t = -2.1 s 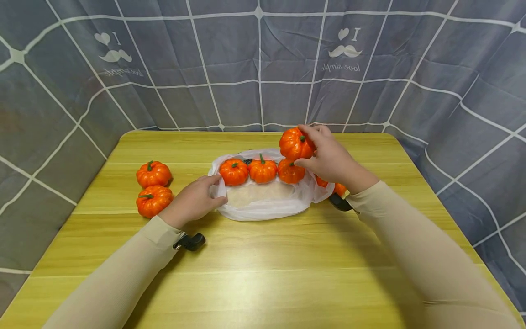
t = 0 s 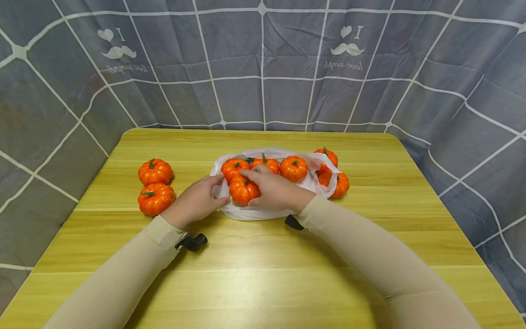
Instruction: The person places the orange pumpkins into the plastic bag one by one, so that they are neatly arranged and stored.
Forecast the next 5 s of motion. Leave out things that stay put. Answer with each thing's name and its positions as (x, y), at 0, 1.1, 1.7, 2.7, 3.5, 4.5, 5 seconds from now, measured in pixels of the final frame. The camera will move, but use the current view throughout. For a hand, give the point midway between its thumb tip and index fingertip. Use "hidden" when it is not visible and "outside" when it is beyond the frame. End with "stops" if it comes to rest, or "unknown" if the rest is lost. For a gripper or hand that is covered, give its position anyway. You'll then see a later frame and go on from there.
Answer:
white plastic bag: (267, 199) (267, 200) (267, 200) (270, 189) stops
right hand: (241, 188) (238, 192) (239, 191) (320, 140) (334, 171) (334, 181) (334, 181)

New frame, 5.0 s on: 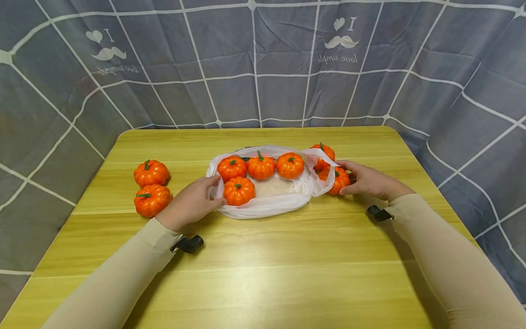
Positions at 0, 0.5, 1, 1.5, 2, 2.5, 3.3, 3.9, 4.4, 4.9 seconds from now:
orange toy pumpkin: (335, 180) (334, 179) (345, 161) (318, 146) (277, 167) (270, 182) (270, 188) stops
white plastic bag: (267, 187) (267, 187) (267, 187) (267, 187) (267, 190) (265, 201) stops
right hand: (331, 177) (332, 177) (343, 160) (318, 147) (276, 167) (269, 182) (268, 187) stops

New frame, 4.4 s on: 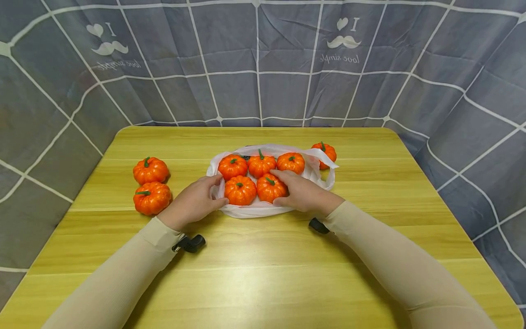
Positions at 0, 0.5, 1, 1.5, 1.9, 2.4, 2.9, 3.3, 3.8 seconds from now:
right hand: (269, 187) (268, 186) (268, 186) (270, 184) (279, 170) (306, 142) (328, 137) (321, 148) (321, 154)

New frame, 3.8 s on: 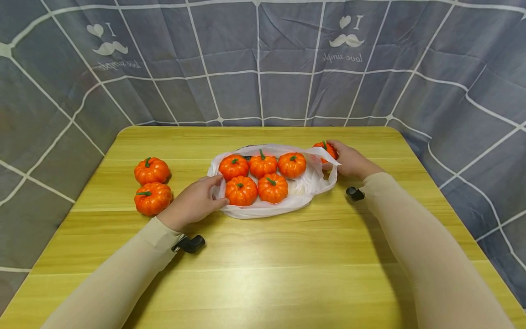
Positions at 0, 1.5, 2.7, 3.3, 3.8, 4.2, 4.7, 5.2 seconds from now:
orange toy pumpkin: (326, 153) (350, 136) (300, 176) (302, 180) stops
right hand: (322, 154) (347, 136) (298, 174) (300, 179) stops

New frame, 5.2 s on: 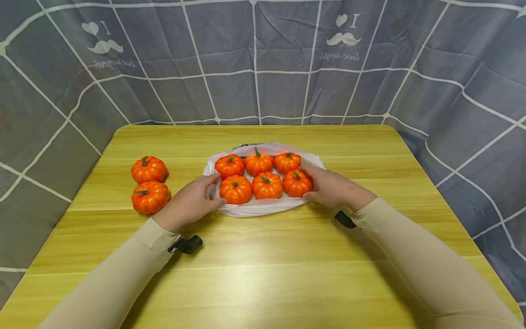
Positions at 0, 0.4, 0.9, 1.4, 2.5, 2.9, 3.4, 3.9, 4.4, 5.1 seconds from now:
left hand: (220, 187) (220, 187) (219, 188) (219, 187) (218, 187) (218, 186) (210, 177) (171, 172) (154, 187) (159, 194)
right hand: (297, 181) (297, 181) (298, 179) (312, 165) (315, 173) (316, 152) (314, 149) (316, 153) (313, 155) (313, 159)

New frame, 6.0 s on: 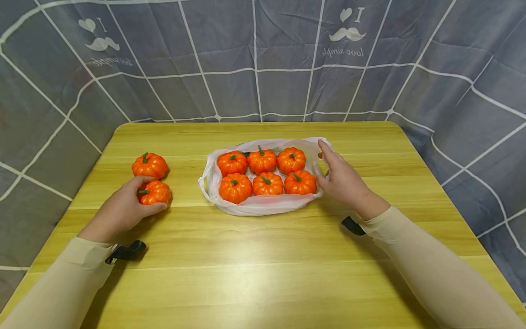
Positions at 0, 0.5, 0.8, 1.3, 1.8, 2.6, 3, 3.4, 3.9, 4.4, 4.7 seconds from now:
orange toy pumpkin: (155, 195) (161, 180) (207, 167) (246, 163) stops
left hand: (158, 192) (165, 178) (209, 165) (246, 162) (251, 163) (252, 162) (252, 162) (251, 162) (245, 156) (196, 151) (158, 148)

